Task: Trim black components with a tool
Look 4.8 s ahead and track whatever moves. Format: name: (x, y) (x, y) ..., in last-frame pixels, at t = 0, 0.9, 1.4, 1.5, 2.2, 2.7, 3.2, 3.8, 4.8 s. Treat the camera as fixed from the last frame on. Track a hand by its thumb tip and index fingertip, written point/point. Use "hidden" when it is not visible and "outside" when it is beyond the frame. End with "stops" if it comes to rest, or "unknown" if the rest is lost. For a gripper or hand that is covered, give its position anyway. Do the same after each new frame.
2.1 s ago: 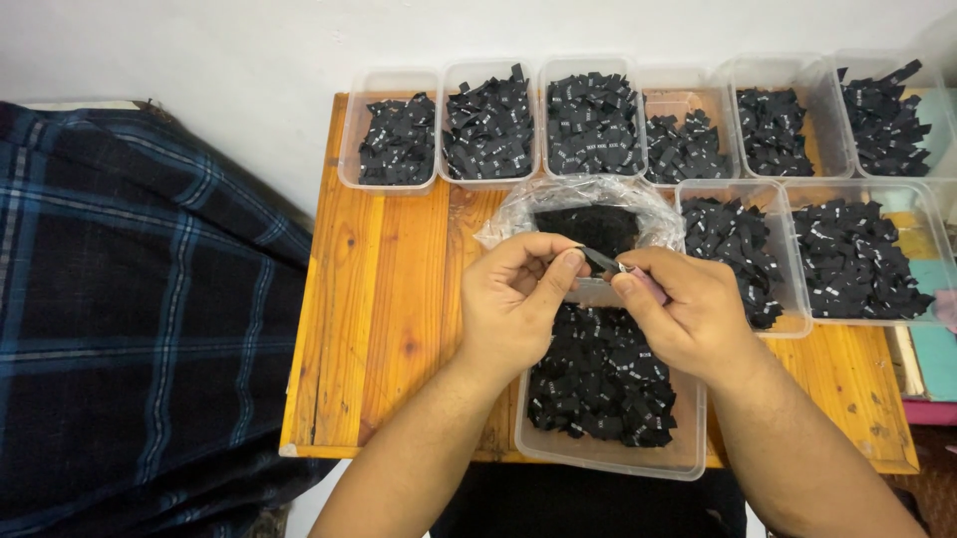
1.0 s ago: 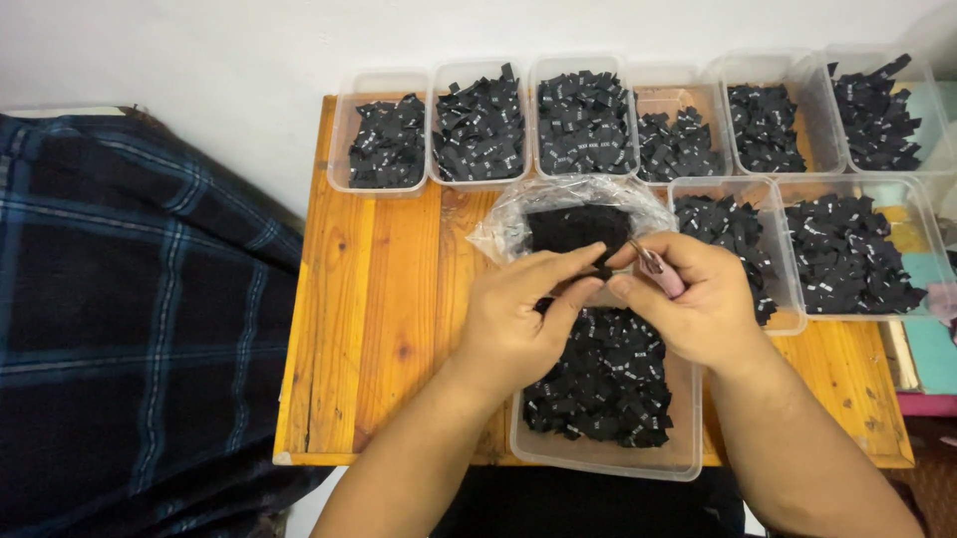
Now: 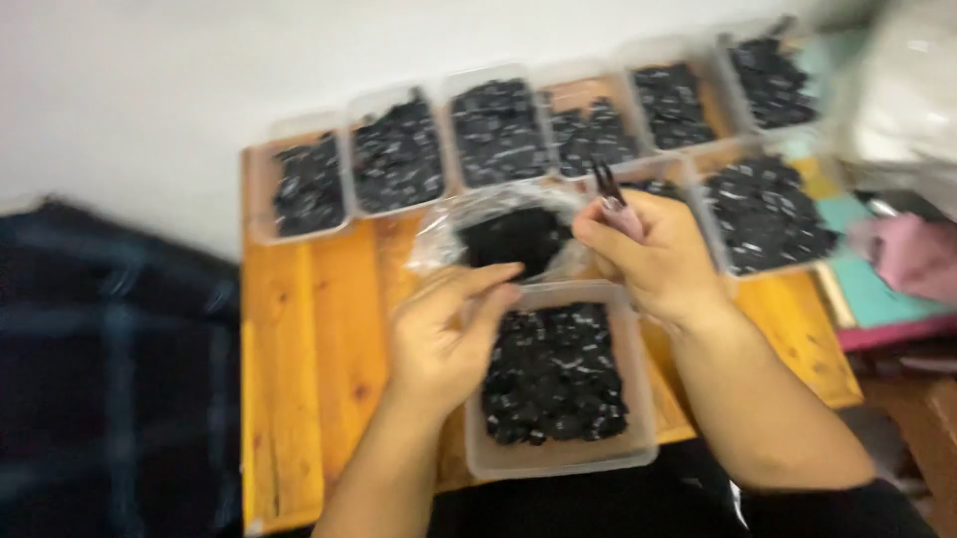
pink thread snips: (615, 205) (679, 183) (580, 237) (590, 231) (618, 223) (633, 228) (588, 254) (577, 262) (597, 241)
small black fabric label: hidden hidden hidden hidden hidden hidden hidden (519, 279) (535, 259)
left hand: (510, 287)/(516, 272) (548, 290)/(555, 283) (482, 248)/(484, 243) (419, 220)/(421, 215) (505, 291)/(514, 277) (494, 345)/(502, 360) (503, 324)/(503, 294) (536, 397)/(546, 389) (512, 494)/(490, 490)
right hand: (580, 220)/(585, 228) (640, 204)/(653, 217) (547, 257)/(543, 239) (559, 246)/(550, 228) (588, 220)/(561, 224) (600, 226)/(574, 228) (549, 269)/(544, 244) (541, 285)/(539, 278) (554, 268)/(559, 269)

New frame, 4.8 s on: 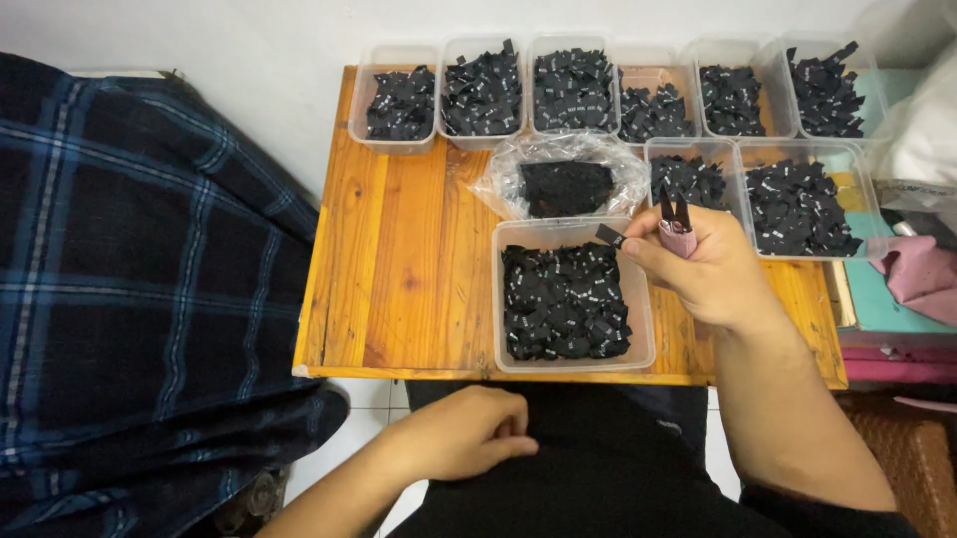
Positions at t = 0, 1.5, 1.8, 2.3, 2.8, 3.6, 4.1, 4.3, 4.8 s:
pink thread snips: (676, 229) (639, 234) (643, 225) (683, 219) (652, 227) (642, 227) (647, 188) (640, 188) (650, 174)
small black fabric label: (610, 235) (577, 246) (581, 233) (617, 208) (594, 215) (591, 234) (585, 191) stops
left hand: (534, 450)/(513, 443) (672, 477)/(675, 471) (717, 429)/(722, 431) (520, 374)/(550, 358) (595, 219)/(586, 209) (587, 239)/(589, 225) (576, 194)/(579, 182) (583, 191)/(584, 180) (599, 202)/(590, 165)
right hand: (627, 247)/(631, 248) (597, 255)/(600, 259) (599, 244)/(605, 247) (631, 224)/(634, 233) (603, 235)/(604, 227) (597, 236)/(599, 231) (606, 197)/(608, 190) (594, 201)/(598, 189) (603, 180)/(607, 175)

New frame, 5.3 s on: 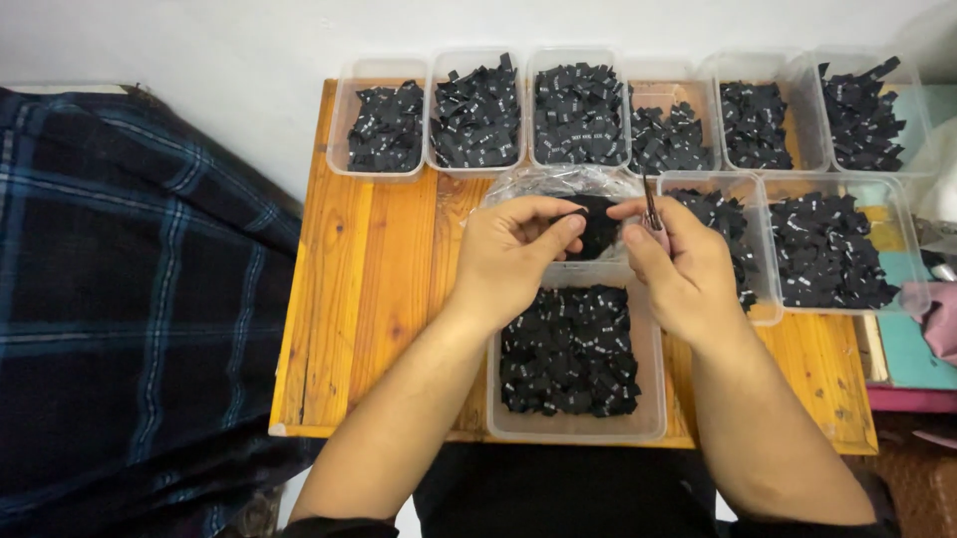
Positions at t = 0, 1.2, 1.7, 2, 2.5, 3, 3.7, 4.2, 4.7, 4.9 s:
pink thread snips: (653, 223) (611, 249) (605, 251) (604, 250) (601, 253) (598, 254) (656, 255) (650, 249) (645, 249) (652, 230)
small black fabric label: (582, 214) (568, 226) (563, 217) (564, 216) (563, 220) (561, 223) (596, 245) (584, 241) (584, 233) (571, 232)
left hand: (582, 220)/(582, 207) (565, 227)/(565, 219) (562, 225)/(563, 221) (562, 225)/(563, 220) (562, 228)/(563, 223) (561, 231)/(562, 228) (593, 244)/(596, 235) (596, 241)/(592, 232) (589, 230)/(582, 221) (590, 237)/(581, 229)
right hand: (633, 223)/(615, 216) (606, 260)/(605, 230) (606, 258)/(603, 238) (606, 258)/(605, 237) (602, 259)/(600, 241) (605, 261)/(602, 244) (613, 251)/(616, 250) (612, 245)/(611, 240) (610, 240)/(608, 240) (656, 228)/(639, 213)

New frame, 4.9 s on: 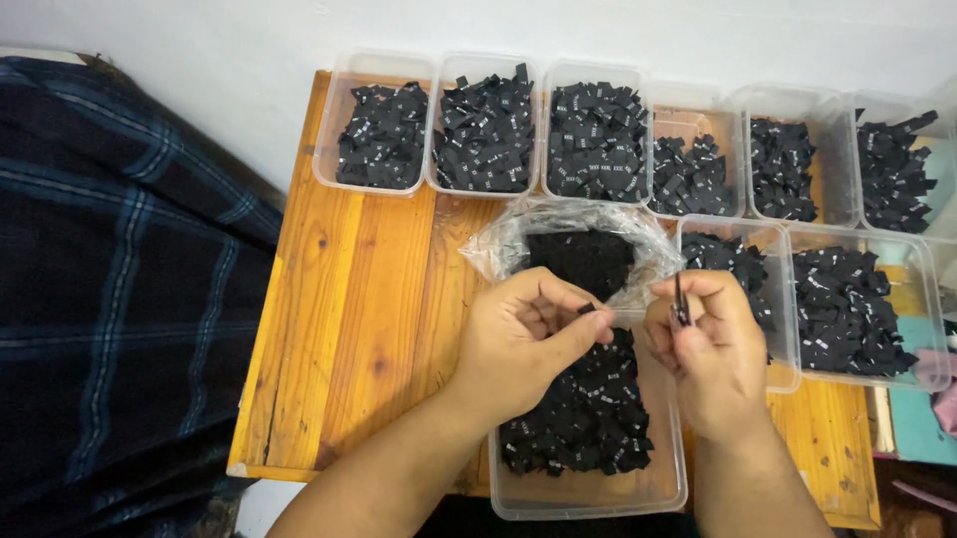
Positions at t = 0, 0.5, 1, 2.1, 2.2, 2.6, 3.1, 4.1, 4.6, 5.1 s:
pink thread snips: (680, 314) (655, 311) (656, 324) (656, 326) (657, 325) (662, 322) (678, 314) (640, 315) (630, 316) (709, 292)
small black fabric label: (586, 309) (601, 297) (599, 297) (598, 299) (600, 298) (605, 299) (600, 293) (584, 294) (590, 303) (610, 313)
left hand: (609, 320)/(598, 307) (601, 301)/(607, 289) (597, 305)/(599, 299) (599, 306)/(600, 304) (598, 306)/(600, 304) (598, 307)/(606, 294) (601, 311)/(611, 282) (596, 301)/(597, 294) (601, 309)/(599, 310) (607, 321)/(610, 271)
right hand: (688, 318)/(665, 288) (661, 320)/(646, 297) (649, 328)/(649, 303) (646, 330)/(647, 307) (646, 330)/(648, 307) (652, 330)/(655, 305) (657, 323)/(670, 289) (628, 323)/(646, 297) (624, 326)/(639, 288) (727, 300)/(679, 282)

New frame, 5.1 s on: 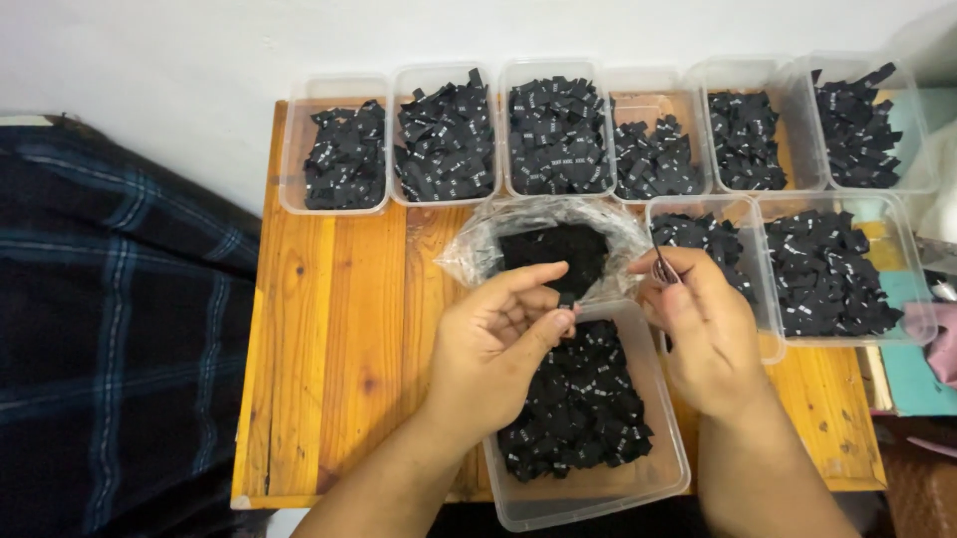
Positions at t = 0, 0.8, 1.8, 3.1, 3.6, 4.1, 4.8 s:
pink thread snips: (665, 273) (734, 197) (708, 242) (622, 293) (625, 290) stops
left hand: (565, 315)/(562, 265) (603, 383)/(600, 372) (538, 381)/(561, 384) (621, 440)/(621, 380) (541, 414)/(548, 433) (595, 455)/(581, 449) (572, 378)/(588, 384)
right hand: (681, 279)/(637, 266) (689, 197)/(695, 222) (678, 236)/(682, 210) (598, 318)/(606, 271) (600, 310)/(608, 267) stops

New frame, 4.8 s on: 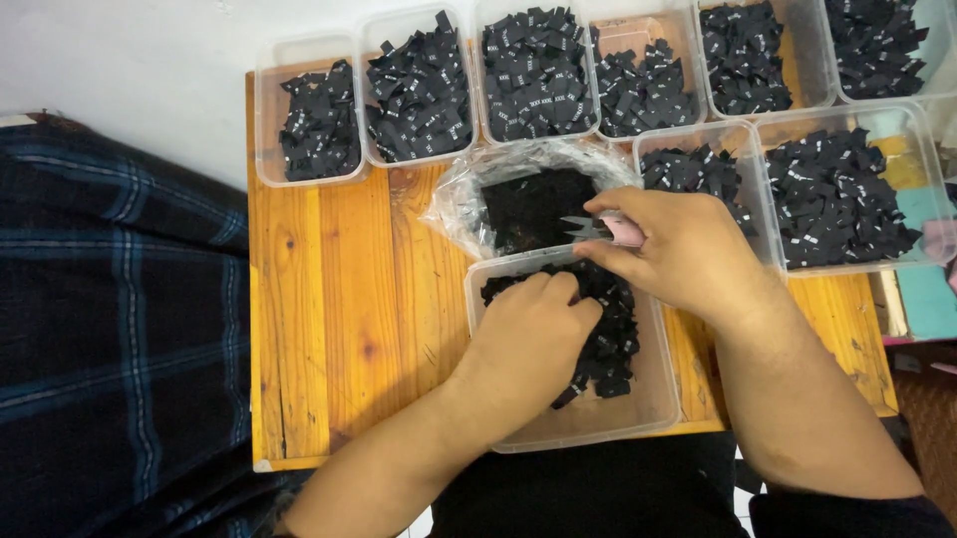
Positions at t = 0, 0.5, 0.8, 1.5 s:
pink thread snips: (612, 229) (661, 250) (645, 253) (645, 230)
small black fabric label: hidden (585, 288) (576, 263) (575, 235)
left hand: (557, 324)/(573, 329) (575, 301)/(582, 286) (564, 277)/(566, 255) (567, 245)/(563, 223)
right hand: (583, 252)/(591, 205) (608, 266)/(602, 248) (589, 272)/(590, 255) (590, 235)/(592, 229)

